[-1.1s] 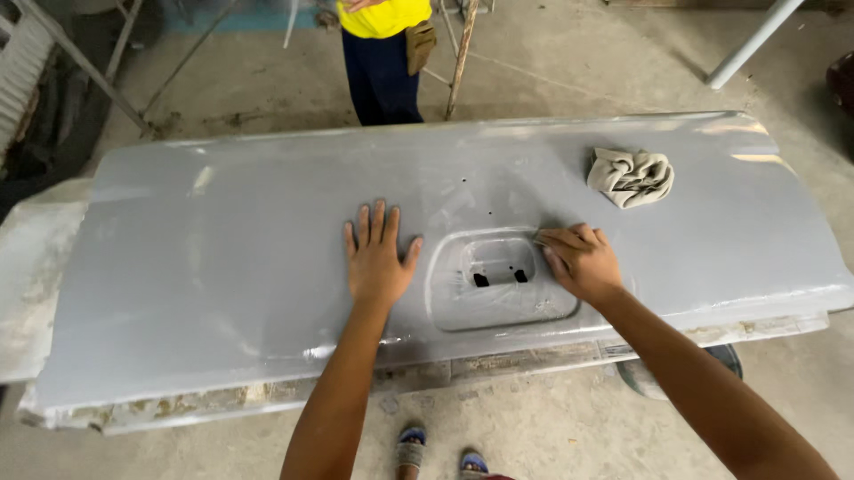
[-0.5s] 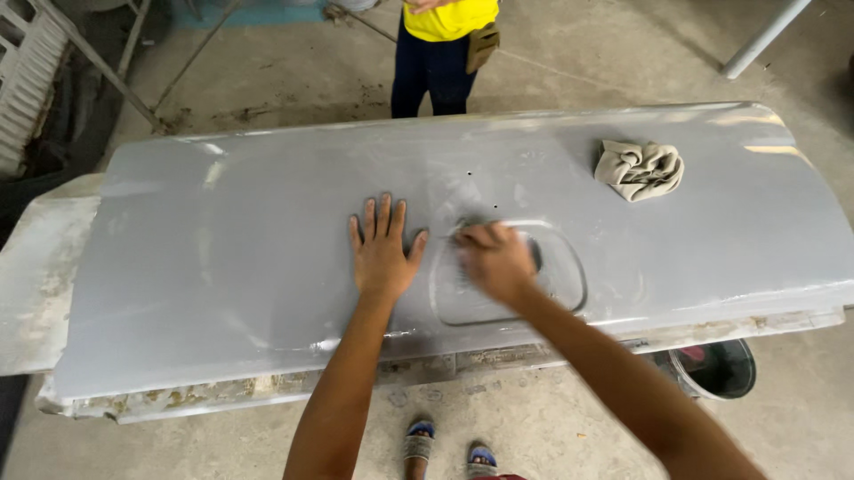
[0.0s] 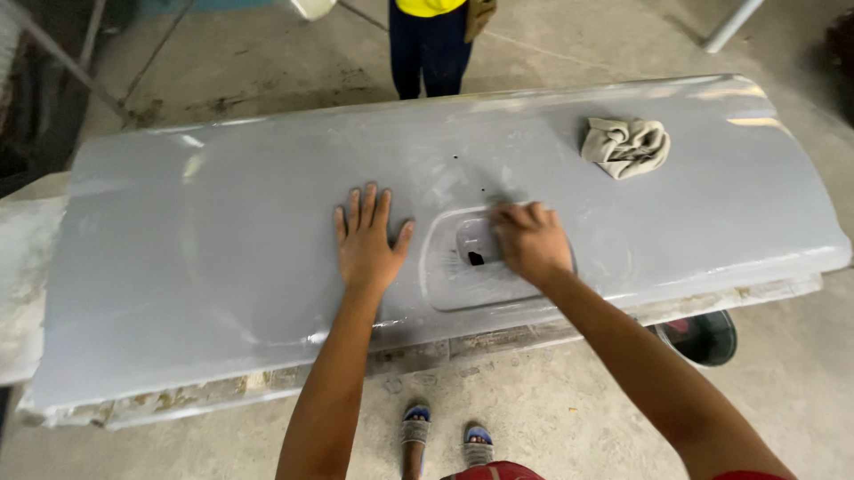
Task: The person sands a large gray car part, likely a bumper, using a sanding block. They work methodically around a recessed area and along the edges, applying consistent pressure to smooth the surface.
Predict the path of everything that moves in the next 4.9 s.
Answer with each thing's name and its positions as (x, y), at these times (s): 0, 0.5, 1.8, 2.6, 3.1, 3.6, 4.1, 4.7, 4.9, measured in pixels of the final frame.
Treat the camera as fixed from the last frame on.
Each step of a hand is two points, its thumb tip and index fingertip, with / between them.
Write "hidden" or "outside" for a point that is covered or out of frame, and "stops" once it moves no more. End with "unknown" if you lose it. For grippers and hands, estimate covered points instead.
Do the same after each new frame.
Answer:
small dark sanding block: (502, 216) (535, 211) (542, 210) (561, 228) (516, 206) (562, 232) (529, 214) (558, 267) (549, 234)
right hand: (494, 235)/(489, 221) (540, 239)/(538, 222) (547, 239)/(543, 221) (560, 247)/(557, 229) (520, 229)/(515, 211) (547, 252)/(538, 230) (538, 252)/(531, 228) (540, 273)/(535, 243) (537, 263)/(532, 233)

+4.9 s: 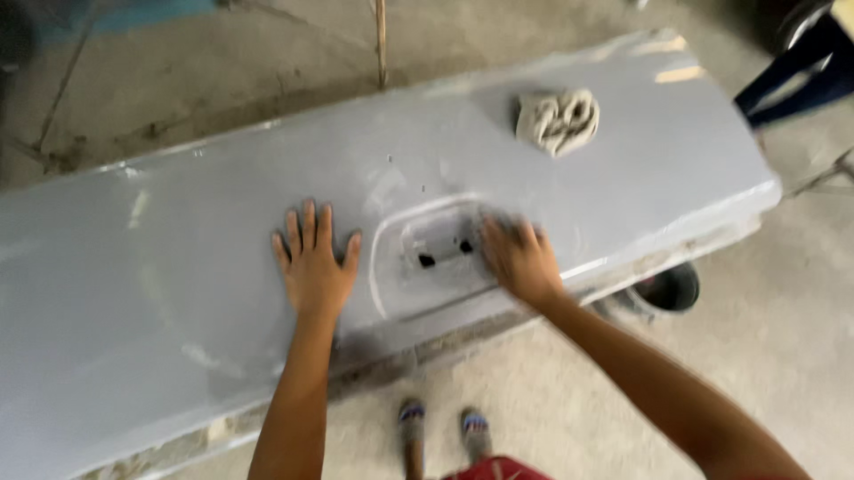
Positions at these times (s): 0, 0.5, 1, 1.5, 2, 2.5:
small dark sanding block: (498, 227) (512, 250) (475, 212) (526, 254) (527, 241) (476, 223)
left hand: (359, 240)/(327, 208) (359, 239)/(328, 208) (361, 238)/(331, 208) (361, 239)/(331, 208) (361, 246)/(334, 223) (384, 249)/(361, 220)
right hand: (491, 258)/(481, 228) (495, 266)/(485, 238) (486, 254)/(477, 226) (508, 263)/(500, 235) (509, 262)/(507, 235) (473, 258)/(468, 229)

